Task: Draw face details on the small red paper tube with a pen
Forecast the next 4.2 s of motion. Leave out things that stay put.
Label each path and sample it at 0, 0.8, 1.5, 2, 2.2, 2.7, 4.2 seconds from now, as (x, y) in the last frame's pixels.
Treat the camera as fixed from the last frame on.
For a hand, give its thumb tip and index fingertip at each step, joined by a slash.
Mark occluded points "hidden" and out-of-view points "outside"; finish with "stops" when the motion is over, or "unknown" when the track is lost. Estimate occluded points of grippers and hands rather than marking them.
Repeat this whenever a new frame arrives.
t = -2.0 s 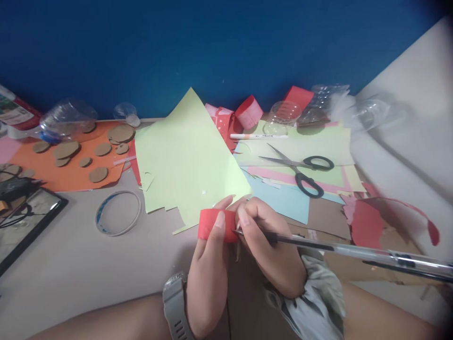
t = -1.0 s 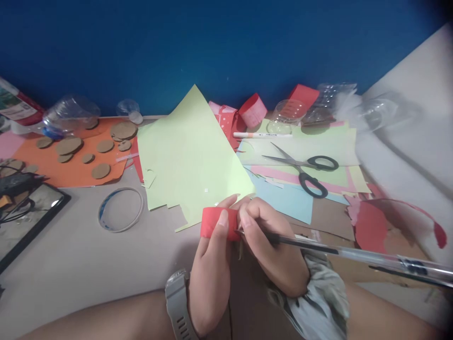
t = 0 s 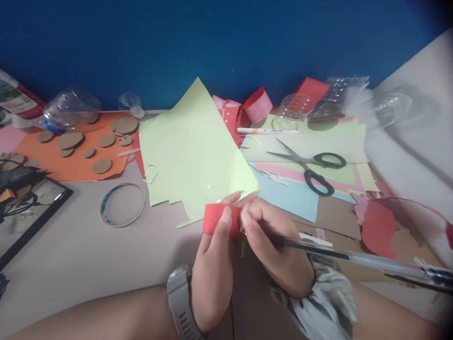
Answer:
clear pen with black grip: (343, 256) (358, 263) (358, 261) (352, 259) (351, 262) (344, 267) (354, 240)
left hand: (228, 203)/(241, 192) (225, 202)/(238, 193) (226, 201)/(244, 192) (228, 199)/(245, 191) (229, 200)/(244, 192) (229, 200)/(247, 194) (221, 198)/(247, 193)
right hand: (241, 209)/(254, 237) (243, 210)/(251, 236) (243, 210)/(253, 238) (239, 212)/(254, 239) (241, 212)/(254, 240) (241, 216)/(253, 244) (249, 197)/(260, 227)

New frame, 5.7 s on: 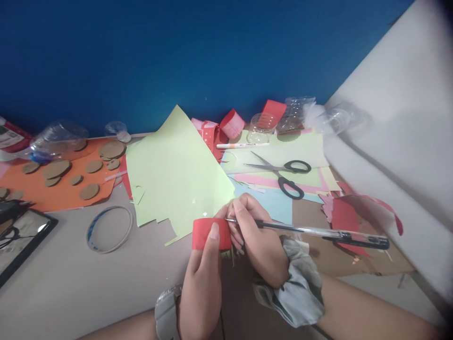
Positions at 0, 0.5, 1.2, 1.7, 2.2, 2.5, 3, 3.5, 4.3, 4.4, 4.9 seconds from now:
clear pen with black grip: (308, 230) (303, 224) (308, 226) (307, 225) (314, 230) (314, 231) (314, 231) (311, 233) (318, 246) (319, 247) (319, 242)
left hand: (219, 223)/(221, 208) (215, 218)/(222, 209) (214, 222)/(223, 212) (214, 223)/(222, 213) (212, 223)/(223, 215) (214, 222)/(223, 211) (213, 220)/(221, 209) (213, 219)/(224, 210) (219, 227)/(224, 206) (217, 226)/(222, 207) (210, 221)/(219, 207)
right hand: (226, 195)/(235, 221) (225, 198)/(234, 221) (226, 199)/(233, 222) (226, 201)/(233, 224) (225, 202)/(233, 226) (225, 202)/(232, 225) (225, 204)/(233, 226) (223, 206)/(232, 228) (222, 204)/(233, 228) (223, 205)/(231, 228) (221, 208)/(231, 230)

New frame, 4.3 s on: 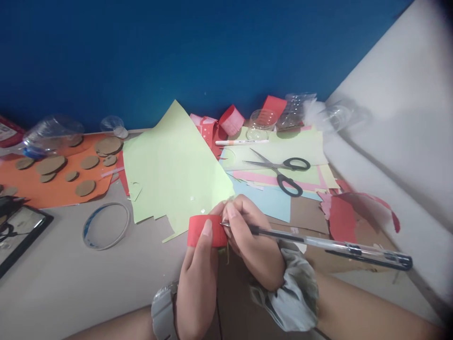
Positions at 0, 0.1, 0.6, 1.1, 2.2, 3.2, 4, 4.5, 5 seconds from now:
clear pen with black grip: (316, 243) (317, 244) (317, 239) (315, 235) (310, 248) (309, 240) (309, 246) (309, 240) (306, 242)
left hand: (217, 224)/(222, 203) (215, 223)/(221, 204) (208, 218)/(217, 204) stops
right hand: (220, 201)/(231, 225) (221, 202)/(229, 225) (220, 205)/(229, 227) (220, 208)/(231, 230) (218, 209)/(230, 232) (222, 209)/(229, 232) (223, 211)/(229, 234) (221, 213)/(230, 236) (221, 217)/(230, 240)

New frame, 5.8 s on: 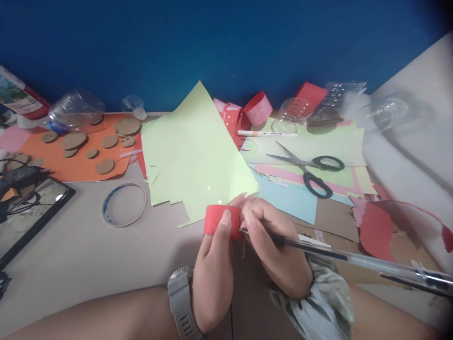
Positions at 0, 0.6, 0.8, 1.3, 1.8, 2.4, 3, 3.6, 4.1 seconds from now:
clear pen with black grip: (343, 256) (343, 250) (346, 265) (357, 249) (351, 247) (343, 253) (340, 254) (344, 236) (341, 222)
left hand: (229, 206)/(246, 196) (228, 206)/(246, 196) (226, 202)/(243, 192) (225, 204)/(243, 192) (225, 203)/(243, 193) (225, 202)/(245, 192) (226, 203)/(246, 194) (226, 201)/(245, 193) (227, 200)/(230, 187)
right hand: (245, 209)/(253, 238) (249, 208)/(254, 238) (245, 211)/(255, 234) (239, 203)/(256, 230) (240, 207)/(257, 233) (239, 213)/(253, 237) (237, 214)/(253, 240) (235, 207)/(254, 232) (261, 184)/(258, 211)

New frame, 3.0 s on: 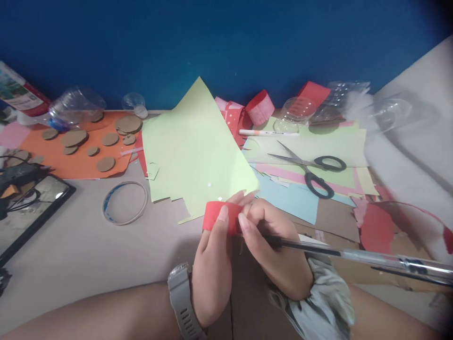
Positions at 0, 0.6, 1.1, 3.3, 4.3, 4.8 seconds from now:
clear pen with black grip: (343, 254) (347, 236) (343, 222) (361, 240) (361, 236) (363, 244)
left hand: (227, 202)/(247, 193) (227, 200)/(246, 192) (229, 199)/(231, 186) (232, 202)/(251, 199) (235, 202)/(249, 195) (230, 204)/(243, 195)
right hand: (239, 213)/(254, 240) (237, 206)/(255, 232) (263, 183)/(260, 210) (252, 189)/(255, 214) (250, 191)/(257, 217) (249, 191)/(256, 217)

